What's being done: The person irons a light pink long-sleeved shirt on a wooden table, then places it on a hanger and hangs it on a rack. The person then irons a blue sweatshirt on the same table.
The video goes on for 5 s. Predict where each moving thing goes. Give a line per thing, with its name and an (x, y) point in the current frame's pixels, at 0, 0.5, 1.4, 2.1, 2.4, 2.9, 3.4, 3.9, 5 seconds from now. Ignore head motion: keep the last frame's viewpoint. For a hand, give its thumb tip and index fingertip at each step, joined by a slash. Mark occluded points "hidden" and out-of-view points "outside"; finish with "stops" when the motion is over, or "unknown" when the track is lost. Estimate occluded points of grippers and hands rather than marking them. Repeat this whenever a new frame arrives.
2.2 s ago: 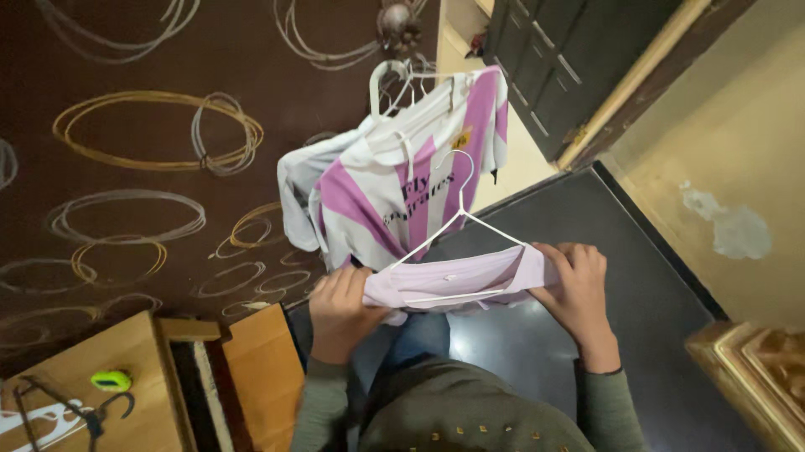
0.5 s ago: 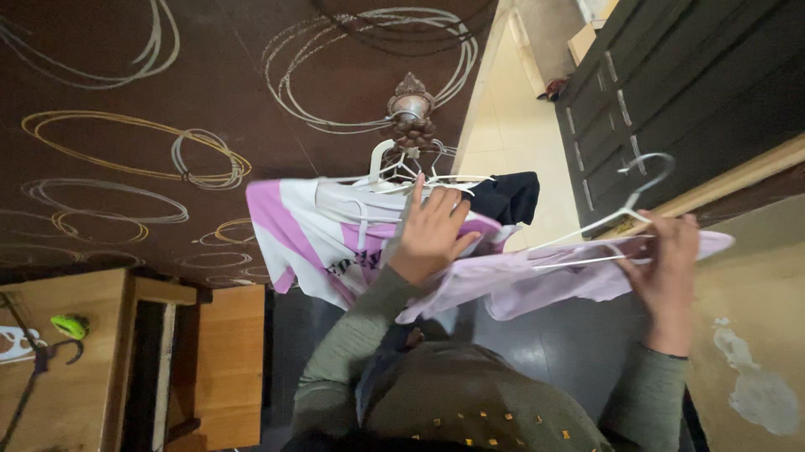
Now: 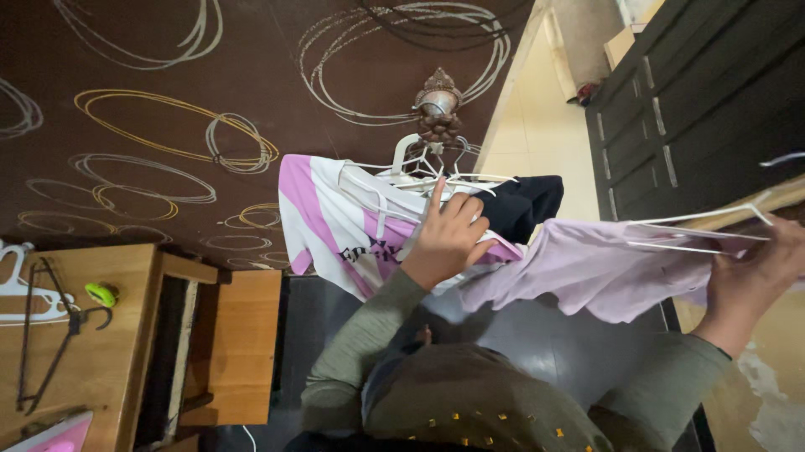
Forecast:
light pink shirt on white hanger: (635, 266) (580, 210) (558, 197) hidden hidden hidden hidden hidden hidden
pink and white striped jersey: (371, 235) (379, 238) (387, 254) (441, 257) (438, 269) (459, 320) (459, 320) hidden hidden
left hand: (491, 247)/(479, 228) (496, 238)/(485, 217) (503, 231)/(493, 210) (427, 205)/(400, 174) (425, 246)/(393, 211) outside outside outside outside
right hand: (708, 251)/(751, 224) (515, 208)/(524, 161) (501, 213)/(490, 178) (466, 226)/(479, 182) (454, 247)/(466, 210) outside outside outside outside

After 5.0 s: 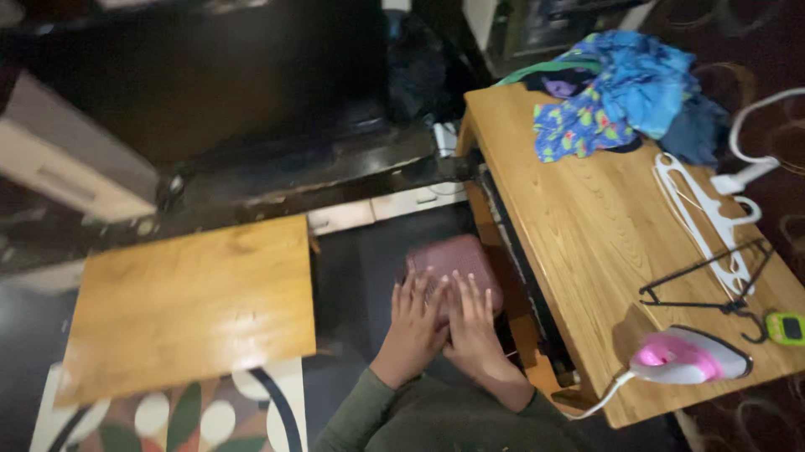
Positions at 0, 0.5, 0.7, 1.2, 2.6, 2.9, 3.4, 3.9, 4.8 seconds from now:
blue floral patterned garment: (576, 128) (576, 128) (576, 128) (576, 128) (576, 128) (576, 128) (576, 128) (551, 108) (579, 89)
bright blue tie-dye garment: (644, 82) (644, 82) (644, 82) (644, 82) (644, 82) (644, 82) (644, 82) (644, 82) (624, 79)
left hand: (448, 324)/(445, 278) (451, 249)/(443, 204) (464, 238)/(469, 204) (541, 192)/(529, 142) (586, 153)/(602, 129) (589, 148)/(602, 126) (583, 146)/(596, 128) (575, 97)/(578, 58) (581, 127)/(605, 114)
right hand: (446, 335)/(450, 279) (461, 252)/(487, 219) (483, 242)/(516, 213) (537, 210)/(560, 179) (574, 161)/(607, 169) (577, 156)/(610, 164) (572, 160)/(602, 166) stops

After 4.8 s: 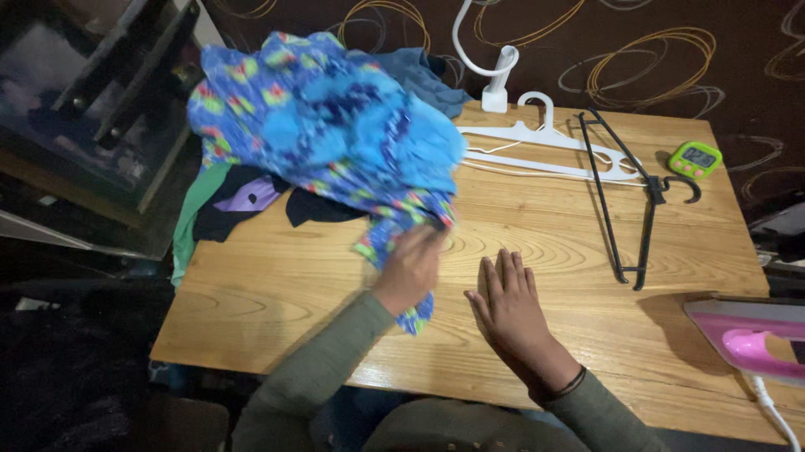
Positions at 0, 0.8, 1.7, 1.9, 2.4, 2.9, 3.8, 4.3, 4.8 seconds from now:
blue floral patterned garment: (340, 182) (320, 179) (286, 275) (313, 271) (280, 238) (330, 173) (242, 240) (241, 211) (268, 184)
bright blue tie-dye garment: (358, 126) (429, 202) (361, 288) (358, 248) (315, 219) (328, 197) (275, 198) (321, 238) (349, 193)
gray-blue sweatshirt: (413, 78) (413, 78) (413, 78) (413, 78) (341, 95) (346, 97) (438, 201) (457, 187) (531, 164)
left hand: (435, 257)/(446, 226) (356, 246)/(356, 213) (254, 264)/(242, 241) (284, 264)/(285, 240) (271, 140)/(246, 112) (306, 76)/(294, 76) (400, 221)/(386, 186) (313, 252)/(294, 175) (335, 203)/(322, 147)
right hand: (471, 295)/(490, 259) (467, 324)/(495, 261) (405, 389)/(384, 334) (339, 316)/(314, 258) (289, 278)/(279, 216) (300, 263)/(290, 211) (309, 281)/(302, 225) (413, 215)/(415, 170) (627, 133)/(634, 89)

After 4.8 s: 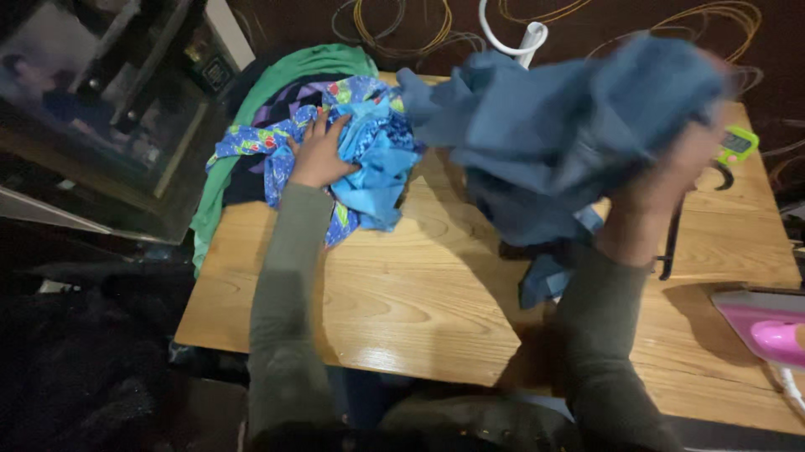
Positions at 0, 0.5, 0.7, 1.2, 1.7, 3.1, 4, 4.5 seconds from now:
blue floral patterned garment: (296, 151) (322, 132) (316, 139) (303, 155) (303, 155) (329, 144) (312, 112) (342, 121)
bright blue tie-dye garment: (374, 163) (398, 129) (399, 133) (357, 133) (357, 133) (371, 113) (388, 109) (406, 98)
gray-blue sweatshirt: (560, 138) (646, 247) (643, 238) (482, 215) (501, 242) (481, 231) (481, 231) (490, 229)
green garment: (283, 78) (283, 78) (283, 78) (283, 78) (271, 67) (303, 96) (285, 82) (285, 82)
black and purple garment: (283, 116) (283, 116) (283, 116) (283, 116) (279, 103) (343, 81) (275, 172) (275, 172)
left hand: (358, 174)/(347, 116) (382, 146)/(368, 89) (385, 141)/(354, 76) (441, 266)/(430, 191) (244, 125)/(227, 118) (274, 128)/(272, 120) (363, 168)/(359, 132) (387, 170)/(385, 142)
right hand: (670, 100)/(680, 54) (670, 190)/(674, 125) (662, 193)/(661, 125) (471, 215)/(457, 157) (423, 255)/(410, 218) (390, 206)/(388, 162) (389, 208)/(393, 171) (401, 200)/(395, 177)

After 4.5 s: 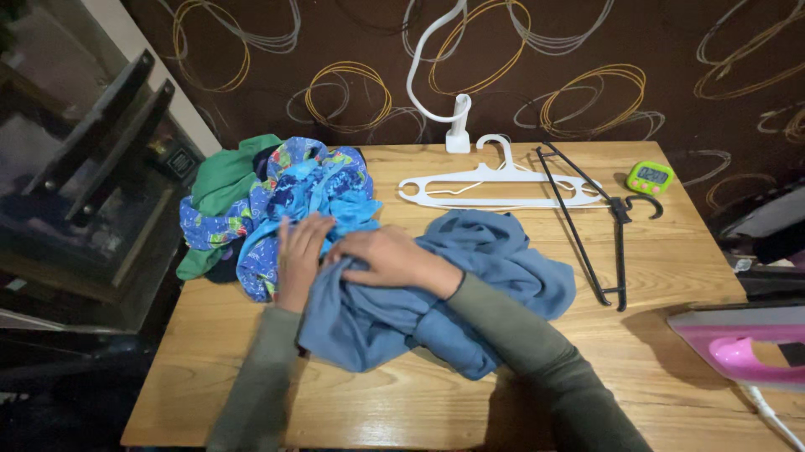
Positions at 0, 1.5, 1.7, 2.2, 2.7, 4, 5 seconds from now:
gray-blue sweatshirt: (434, 295) (445, 288) (451, 292) (458, 290) (461, 275) (455, 275) (487, 314)
left hand: (336, 248)/(330, 222) (312, 214)/(323, 199) (372, 261)/(380, 214) (362, 195)/(364, 180) (319, 180)/(318, 157) (299, 158)/(298, 148) (465, 358)/(460, 292)
right hand: (348, 279)/(340, 258) (566, 195)/(565, 176) (537, 218)/(547, 173) (553, 220)/(551, 211) (620, 171)/(618, 160) (560, 191)/(559, 178) (580, 190)/(589, 164)

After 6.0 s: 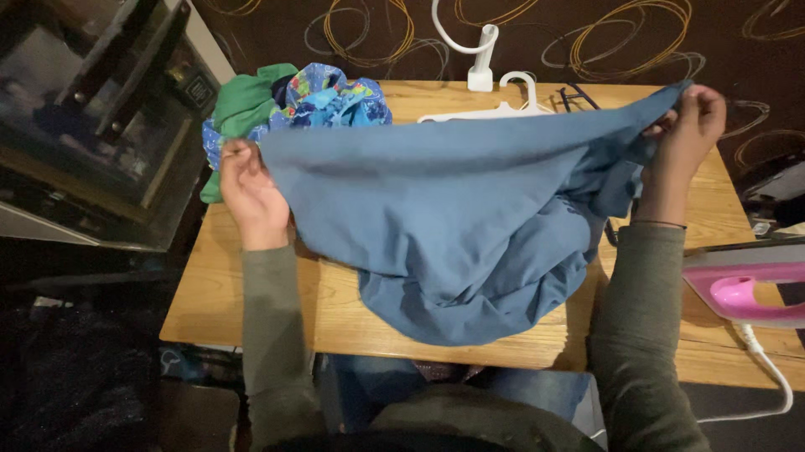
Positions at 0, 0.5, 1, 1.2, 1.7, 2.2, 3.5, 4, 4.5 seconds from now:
gray-blue sweatshirt: (465, 213) (482, 238) (444, 207) (445, 218) (445, 206) (445, 217) (475, 232) (503, 204) (474, 165)
left hand: (253, 149)/(245, 143) (301, 231)/(279, 205) (265, 175)/(230, 151) (298, 237)/(290, 230) (391, 289)/(371, 284) (261, 279)/(280, 263) (328, 269)/(288, 221) (297, 139)/(258, 92) (234, 100)/(201, 59)
right hand: (693, 93)/(689, 97) (672, 71)/(679, 59) (536, 115)/(547, 93) (553, 173)/(566, 149) (576, 231)/(604, 221) (583, 261)/(588, 246) (783, 283)/outside outside outside

